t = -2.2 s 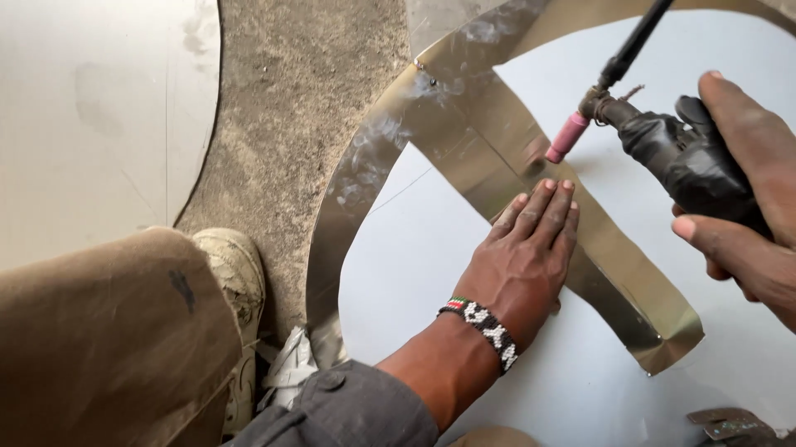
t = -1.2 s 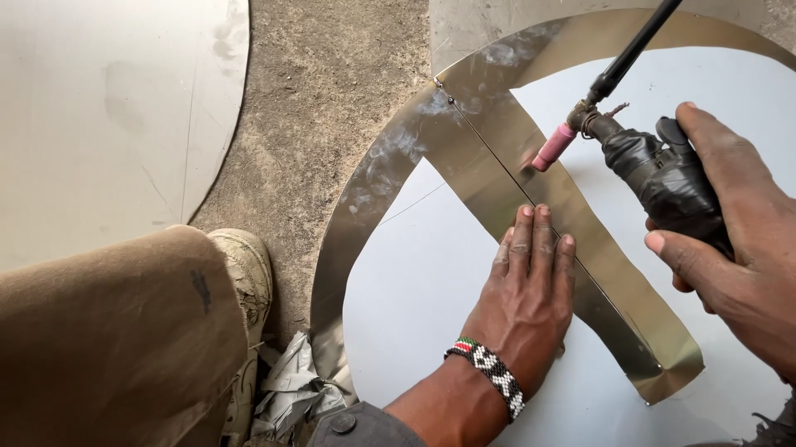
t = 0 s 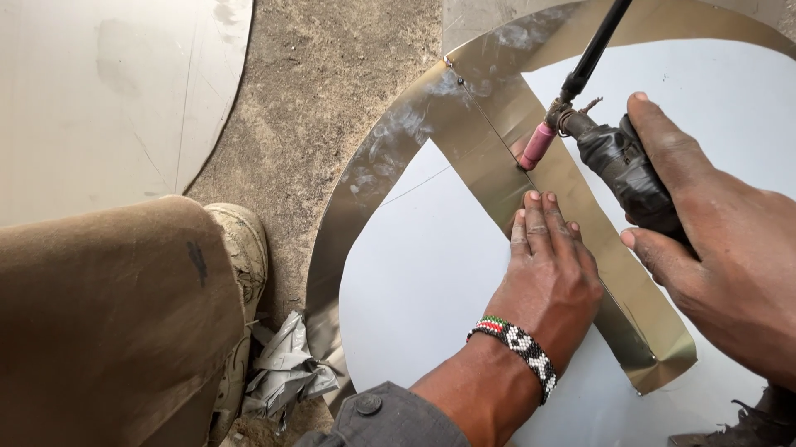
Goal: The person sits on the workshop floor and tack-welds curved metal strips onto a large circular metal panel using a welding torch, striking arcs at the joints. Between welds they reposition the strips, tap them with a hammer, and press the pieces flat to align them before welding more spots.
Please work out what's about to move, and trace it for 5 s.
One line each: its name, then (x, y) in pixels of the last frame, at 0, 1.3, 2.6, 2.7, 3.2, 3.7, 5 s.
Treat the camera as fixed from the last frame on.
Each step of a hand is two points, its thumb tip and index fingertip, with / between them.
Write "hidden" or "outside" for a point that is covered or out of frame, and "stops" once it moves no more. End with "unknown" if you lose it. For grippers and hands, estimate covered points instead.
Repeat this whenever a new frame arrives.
black TIG welding torch with pink nozzle: (612, 156) hidden hidden hidden hidden outside outside
left hand: (568, 263)/(568, 228) outside (409, 392)/(385, 290) (460, 425)/(434, 321) (607, 274)/(572, 241) (563, 333)/(537, 302) (531, 350)/(512, 323)

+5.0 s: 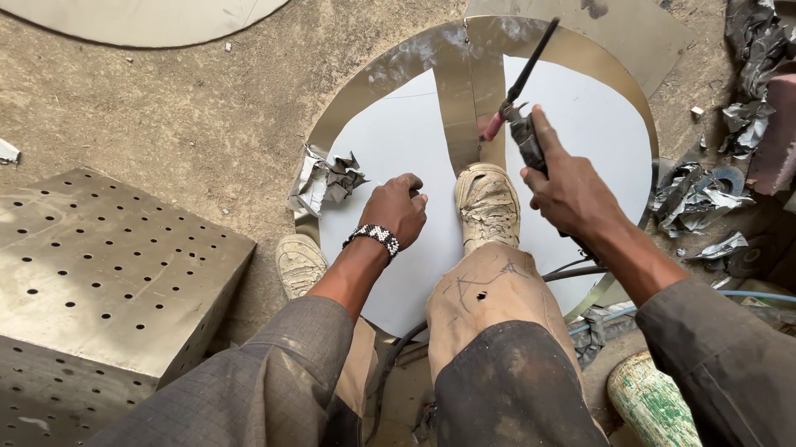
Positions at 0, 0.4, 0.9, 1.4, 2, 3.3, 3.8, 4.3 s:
black TIG welding torch with pink nozzle: (525, 137) (548, 126) (611, 67) outside (524, 7) (500, 47) (500, 50) (512, 47)
left hand: (421, 198)/(419, 191) (425, 191)/(423, 184) (405, 131)/(405, 117) (369, 119)/(369, 116) (363, 106)/(364, 105) (371, 157)/(371, 152) (360, 164)/(362, 159) (355, 167)/(360, 161)
right hand: (522, 173)/(535, 111) (541, 162)/(556, 97) (599, 115)/(649, 9) (532, 33)/outside (520, 45)/outside (498, 83)/(513, 12) (499, 88)/(515, 22) (506, 85)/(529, 13)

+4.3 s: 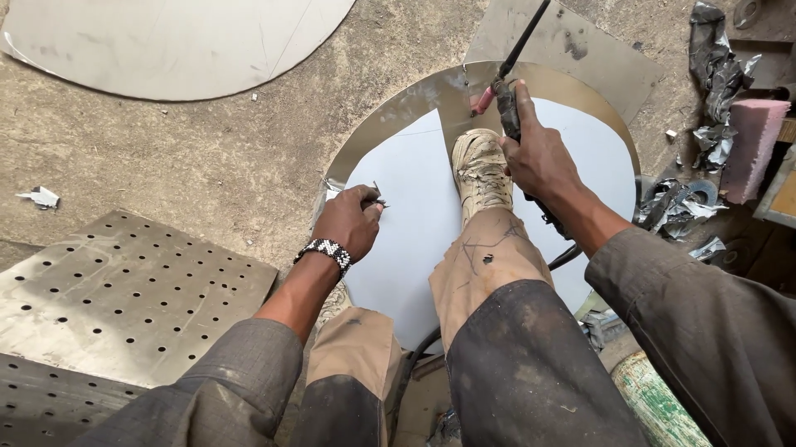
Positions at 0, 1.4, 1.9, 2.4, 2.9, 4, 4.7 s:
black TIG welding torch with pink nozzle: (507, 109) (563, 245) (559, 242) (543, 244) (541, 246) (536, 239) (538, 239)
left hand: (377, 209)/(380, 201) (468, 294)/(460, 270) (487, 285)/(473, 259) (481, 277)/(468, 259) stops
right hand: (505, 140)/(520, 82) (563, 267)/(563, 218) (561, 265)/(557, 214) (550, 270)/(541, 218) (549, 270)/(537, 221) (546, 264)/(535, 210) (552, 265)/(536, 211)

